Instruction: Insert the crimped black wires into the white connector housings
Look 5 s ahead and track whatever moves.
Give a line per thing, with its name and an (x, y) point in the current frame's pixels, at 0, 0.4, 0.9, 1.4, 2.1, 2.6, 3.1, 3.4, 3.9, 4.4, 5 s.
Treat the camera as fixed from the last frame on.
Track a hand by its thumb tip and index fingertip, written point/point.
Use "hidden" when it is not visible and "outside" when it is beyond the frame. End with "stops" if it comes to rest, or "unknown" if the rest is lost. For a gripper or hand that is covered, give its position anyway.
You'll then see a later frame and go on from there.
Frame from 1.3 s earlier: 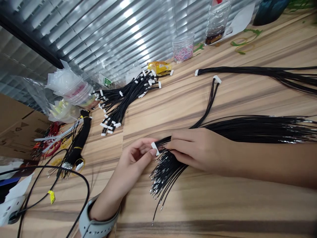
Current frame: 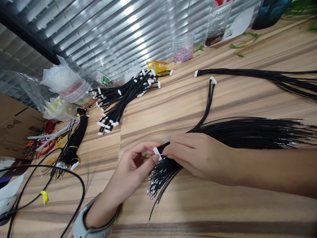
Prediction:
black wire harness with white connectors: (195, 129) (197, 128) (191, 127) (191, 125) (196, 121) stops
left hand: (160, 156)/(162, 148) (164, 157)/(166, 149) (153, 148)/(155, 142) (152, 147)/(151, 142) (153, 151)/(153, 145) (156, 153)/(155, 146) (157, 153)/(157, 147) (158, 154)/(158, 147) (159, 155)/(159, 148) stops
right hand: (170, 157)/(164, 155) (171, 154)/(166, 158) (170, 169)/(168, 170) (168, 154)/(167, 159) (173, 146)/(174, 151) (171, 150)/(173, 155) (171, 148)/(174, 154) (170, 149)/(173, 154) (173, 153)/(174, 158) (170, 151)/(173, 155) (172, 151)/(175, 157)

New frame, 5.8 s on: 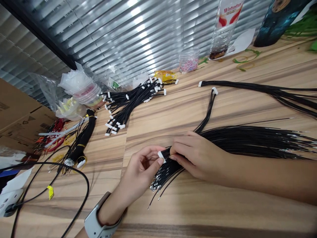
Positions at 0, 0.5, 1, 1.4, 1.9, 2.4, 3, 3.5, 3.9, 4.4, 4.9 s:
black wire harness with white connectors: (198, 130) (198, 130) (196, 129) (192, 126) (185, 130) (188, 134) (188, 134) (188, 134) (188, 134) (188, 134) (192, 129)
black wire harness with white connectors: (263, 89) (263, 89) (263, 89) (263, 89) (259, 84) (232, 84) (219, 156) (210, 154) (175, 107) (175, 77) (262, 66)
left hand: (165, 158)/(166, 151) (164, 158)/(166, 149) (166, 158)/(166, 149) (156, 148)/(155, 140) (152, 148)/(153, 142) (148, 152)/(150, 138) (141, 174)/(140, 172) (135, 165)/(139, 160) (108, 130)/(112, 129) (108, 132)/(134, 129) (153, 154)/(156, 155)
right hand: (173, 153)/(175, 159) (173, 153)/(175, 158) (171, 154)/(172, 159) (170, 162)/(172, 161) (217, 82)/(222, 80) (209, 90)/(198, 103) unknown

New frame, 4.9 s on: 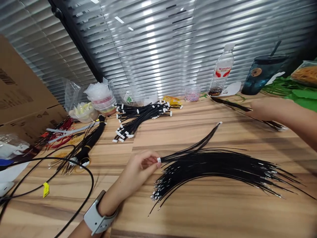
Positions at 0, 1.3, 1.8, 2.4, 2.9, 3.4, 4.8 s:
black wire harness with white connectors: (194, 147) (221, 140) (229, 110) (199, 133) (198, 133) (187, 135) (198, 143)
black wire harness with white connectors: (247, 110) (246, 116) stops
left hand: (160, 163)/(162, 164) (207, 189)/(192, 153) (200, 182)/(181, 149) (166, 153)/(165, 155) (165, 156)/(164, 150) (154, 148)/(153, 142) (169, 161)/(167, 154)
right hand: (235, 108)/(251, 110) (202, 114)/(198, 125) (213, 115)/(193, 107) (185, 149)/(172, 143) (188, 143)/(173, 138) (177, 183)/(176, 180) (182, 159)/(182, 164)

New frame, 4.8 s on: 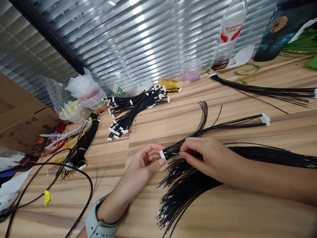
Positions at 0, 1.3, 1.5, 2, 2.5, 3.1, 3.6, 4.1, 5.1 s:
black wire harness with white connectors: (202, 132) (208, 134) (209, 134) (208, 134) (209, 136) (208, 136) (209, 136) (212, 137) (214, 137)
left hand: (169, 159)/(165, 151) (172, 164)/(172, 155) (172, 164)/(172, 155) (171, 162)/(169, 153) (171, 163)/(170, 154) (171, 163)/(170, 154) (172, 163)/(172, 154) (174, 163)/(173, 154) (175, 165)/(176, 157)
right hand: (185, 154)/(185, 159) (184, 156)/(185, 161) (184, 156)/(185, 161) (181, 160)/(184, 162) (186, 164)/(182, 168) (184, 164)/(179, 171) (186, 156)/(177, 152) (187, 159)/(178, 146) (185, 160)/(173, 145)

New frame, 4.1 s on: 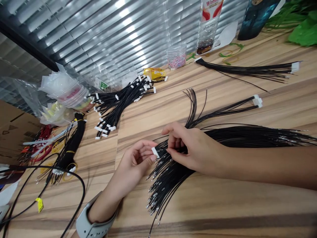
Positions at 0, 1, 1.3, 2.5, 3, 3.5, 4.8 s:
black wire harness with white connectors: (194, 124) (195, 124) (195, 124) (190, 126) (190, 126) (189, 127) (185, 123)
right hand: (172, 149)/(161, 137) (169, 150)/(156, 137) (168, 149)/(154, 142) (164, 151)/(159, 156) (164, 151)/(160, 157) (164, 152)/(159, 157) (172, 165)/(171, 171)

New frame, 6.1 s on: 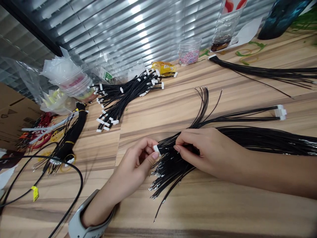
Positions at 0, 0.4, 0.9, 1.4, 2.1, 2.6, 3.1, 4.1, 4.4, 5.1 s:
right hand: (179, 147)/(179, 152) (179, 152)/(180, 158) (178, 146)/(179, 153) (176, 146)/(176, 151) (177, 153)/(177, 156) (176, 151)/(179, 155) (175, 149)/(177, 153) (179, 150)/(168, 147) (180, 153)/(170, 151) (182, 153)/(166, 146)

